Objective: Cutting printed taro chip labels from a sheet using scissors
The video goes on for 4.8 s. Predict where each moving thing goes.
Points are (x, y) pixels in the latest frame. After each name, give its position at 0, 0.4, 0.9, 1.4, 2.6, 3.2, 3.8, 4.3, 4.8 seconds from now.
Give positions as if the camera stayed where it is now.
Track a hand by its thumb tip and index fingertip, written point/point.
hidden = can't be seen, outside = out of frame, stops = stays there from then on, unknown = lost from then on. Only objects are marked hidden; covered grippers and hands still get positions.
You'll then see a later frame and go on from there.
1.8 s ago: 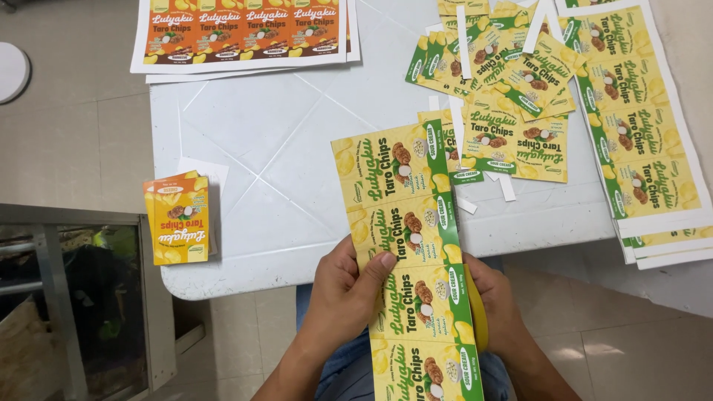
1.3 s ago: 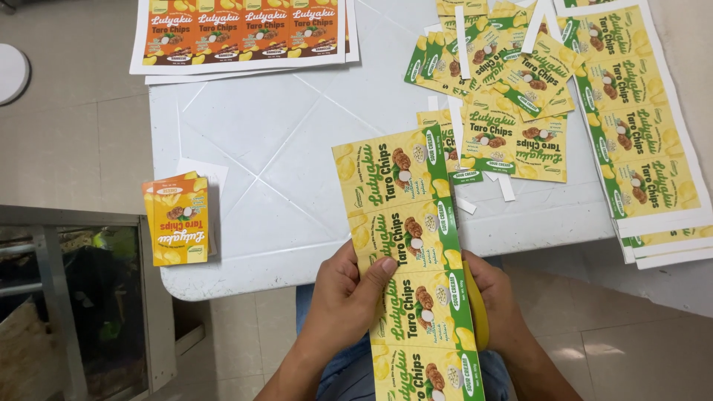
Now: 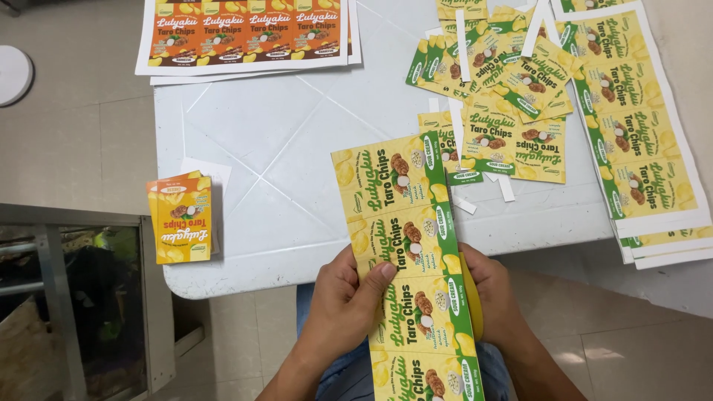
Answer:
yellow-handled scissors: (472, 290) (471, 287) (465, 254) (512, 265) (452, 306) stops
strip of yellow-green taro chip labels: (409, 275) (410, 278) (405, 278) (350, 214) (339, 161) (349, 166) stops
left hand: (390, 266)/(396, 249) (391, 269)/(397, 256) (387, 267)/(390, 245) (339, 223)/(341, 202) (354, 197)/(343, 173) stops
right hand: (427, 292)/(425, 251) (428, 286)/(424, 250) (453, 268)/(434, 259) (551, 296)/(476, 254) (456, 337)/(427, 299) (459, 346)/(430, 305) stops

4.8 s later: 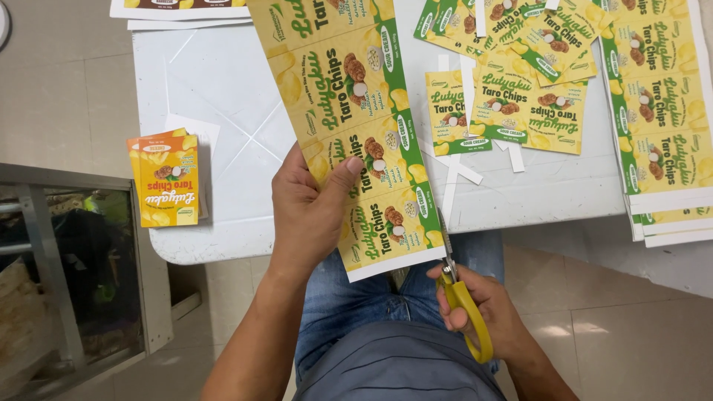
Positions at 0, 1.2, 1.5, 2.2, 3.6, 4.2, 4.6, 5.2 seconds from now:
yellow-handled scissors: (453, 283) (456, 285) (456, 287) (455, 284) (459, 292) (460, 294) (464, 299) (465, 298)
strip of yellow-green taro chip labels: (350, 126) (353, 132) (351, 132) (351, 132) (365, 149) (366, 155) (367, 156) (371, 160)
left hand: (358, 159)/(348, 132) (361, 163)/(351, 139) (360, 165)/(351, 138) (361, 166)/(350, 141) (372, 182)/(364, 158) (373, 188)/(365, 164) (372, 190)/(365, 163) (376, 193)/(368, 169)
right hand: (456, 322)/(429, 279) (460, 322)/(427, 276) (460, 324)/(427, 279) (450, 320)/(429, 277) (455, 313)/(429, 283) (460, 315)/(435, 299) (461, 317)/(431, 294) (451, 312)/(432, 291)

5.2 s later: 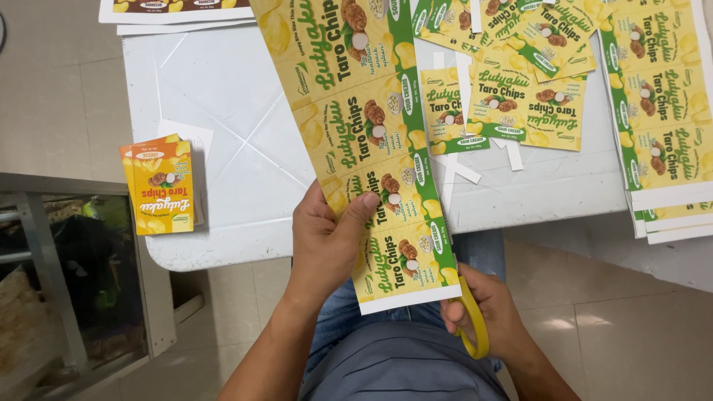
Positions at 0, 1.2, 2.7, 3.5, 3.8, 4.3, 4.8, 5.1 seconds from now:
yellow-handled scissors: (467, 300) (465, 296) (460, 281) (542, 162) (528, 170) (477, 246) (482, 238) (479, 238)
strip of yellow-green taro chip labels: (368, 163) (365, 164) (363, 169) (385, 195) (384, 152) (371, 130) (376, 145) (373, 146)
left hand: (374, 196)/(365, 172) (371, 199)/(362, 175) (370, 206)/(361, 176) (323, 205)/(365, 211) (380, 178)/(402, 173) (371, 157)/(368, 141) (377, 173)/(370, 158) (376, 173)/(371, 159)
right hand: (452, 314)/(433, 293) (460, 317)/(432, 295) (465, 315)/(435, 284) (479, 163)/(490, 167) (471, 171)/(481, 166) (490, 285)/(440, 235) (495, 281)/(441, 224) (490, 278)/(441, 224)

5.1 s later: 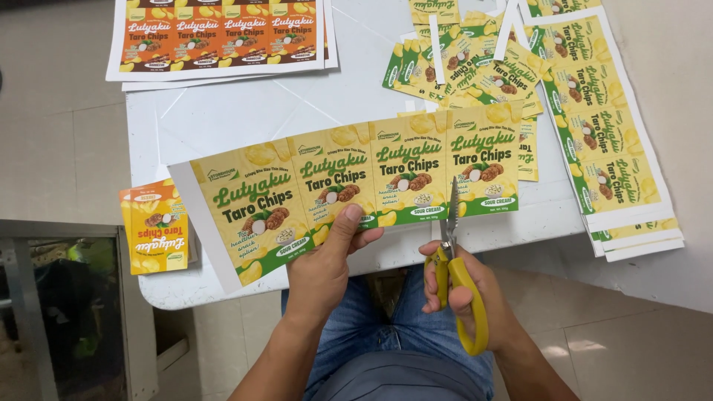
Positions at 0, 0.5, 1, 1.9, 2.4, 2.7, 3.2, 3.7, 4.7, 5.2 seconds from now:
yellow-handled scissors: (452, 262) (450, 261) (449, 260) (458, 262) (456, 258) (461, 262) (462, 251) (458, 242) (438, 269) (433, 265)
strip of yellow-green taro chip labels: (354, 184) (356, 184) (355, 184) (370, 204) (370, 203) (371, 207) (359, 209) (337, 207) (308, 163) (370, 171)
single yellow-green taro chip label: hidden hidden hidden hidden hidden hidden hidden (477, 176) (475, 152) hidden
left hand: (357, 207)/(353, 195) (356, 208)/(352, 195) (356, 208)/(352, 196) (367, 224)/(362, 207) (366, 222)/(359, 204) (368, 229)/(364, 212) (368, 230)/(363, 213) (367, 226)/(358, 208) (325, 201)/(344, 207) (384, 208)/(400, 213)
right hand: (463, 297)/(420, 251) (451, 293)/(420, 258) (445, 298)/(422, 260) (463, 287)/(422, 250) (453, 285)/(424, 251) (463, 282)/(429, 266) (459, 270)/(438, 269) (452, 254)/(428, 244) (450, 300)/(404, 262) (446, 299)/(405, 259)

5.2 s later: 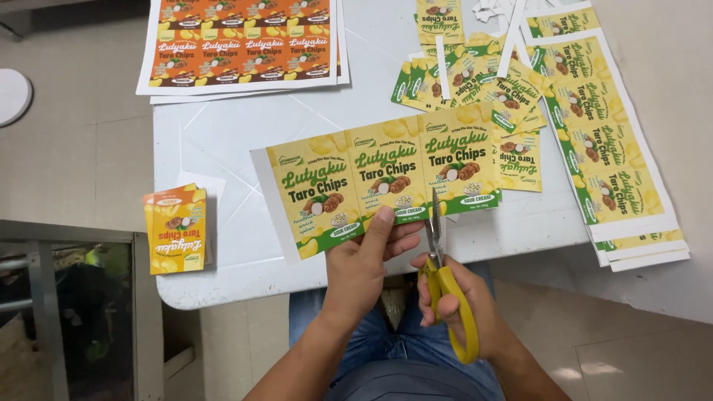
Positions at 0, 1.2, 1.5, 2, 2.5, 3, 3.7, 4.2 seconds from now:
yellow-handled scissors: (438, 270) (438, 266) (437, 263) (439, 263) (450, 266) (449, 265) (455, 264) (456, 259)
strip of yellow-green taro chip labels: (379, 178) (381, 180) (380, 179) (383, 180) (401, 204) (400, 202) (406, 215) (397, 217)
left hand: (391, 213)/(407, 219) (395, 215)/(409, 219) (394, 214)/(406, 218) (395, 215)/(408, 216) (407, 235)/(416, 231) (406, 235)/(409, 223) (410, 246)/(409, 257) (410, 248)/(409, 237)
right hand: (450, 301)/(411, 265) (441, 292)/(410, 265) (435, 291)/(412, 264) (434, 290)/(413, 268) (452, 288)/(416, 262) (448, 292)/(419, 261) (452, 285)/(435, 287) (454, 277)/(436, 280)

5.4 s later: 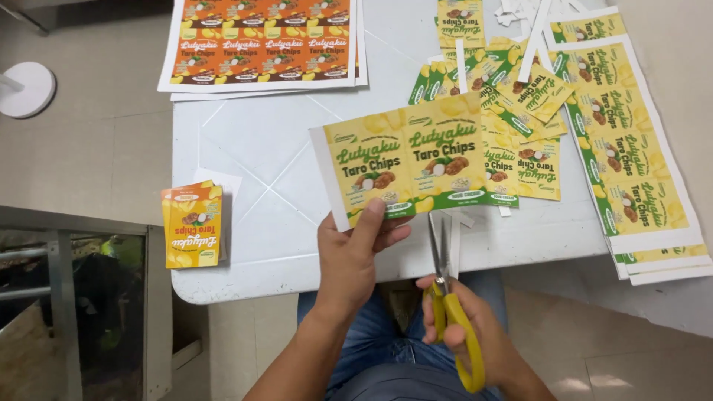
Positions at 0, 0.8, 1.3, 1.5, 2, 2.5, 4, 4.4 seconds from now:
yellow-handled scissors: (443, 296) (444, 277) (444, 276) (444, 276) (444, 275) (453, 277) (462, 277) (461, 270)
strip of yellow-green taro chip labels: (403, 160) (429, 181) (430, 180) (428, 180) (428, 179) (443, 201) (448, 219) (436, 221)
left hand: (381, 202)/(383, 188) (403, 218)/(405, 211) (405, 219)/(409, 211) (405, 220)/(409, 211) (406, 219)/(410, 211) (416, 236)/(419, 221) (422, 249)/(429, 241) (422, 251)/(428, 244)
right hand: (454, 331)/(417, 287) (453, 306)/(414, 269) (447, 302)/(416, 274) (446, 302)/(417, 276) (426, 298)/(420, 273) (460, 305)/(423, 273) (459, 298)/(438, 293) (457, 287)/(440, 288)

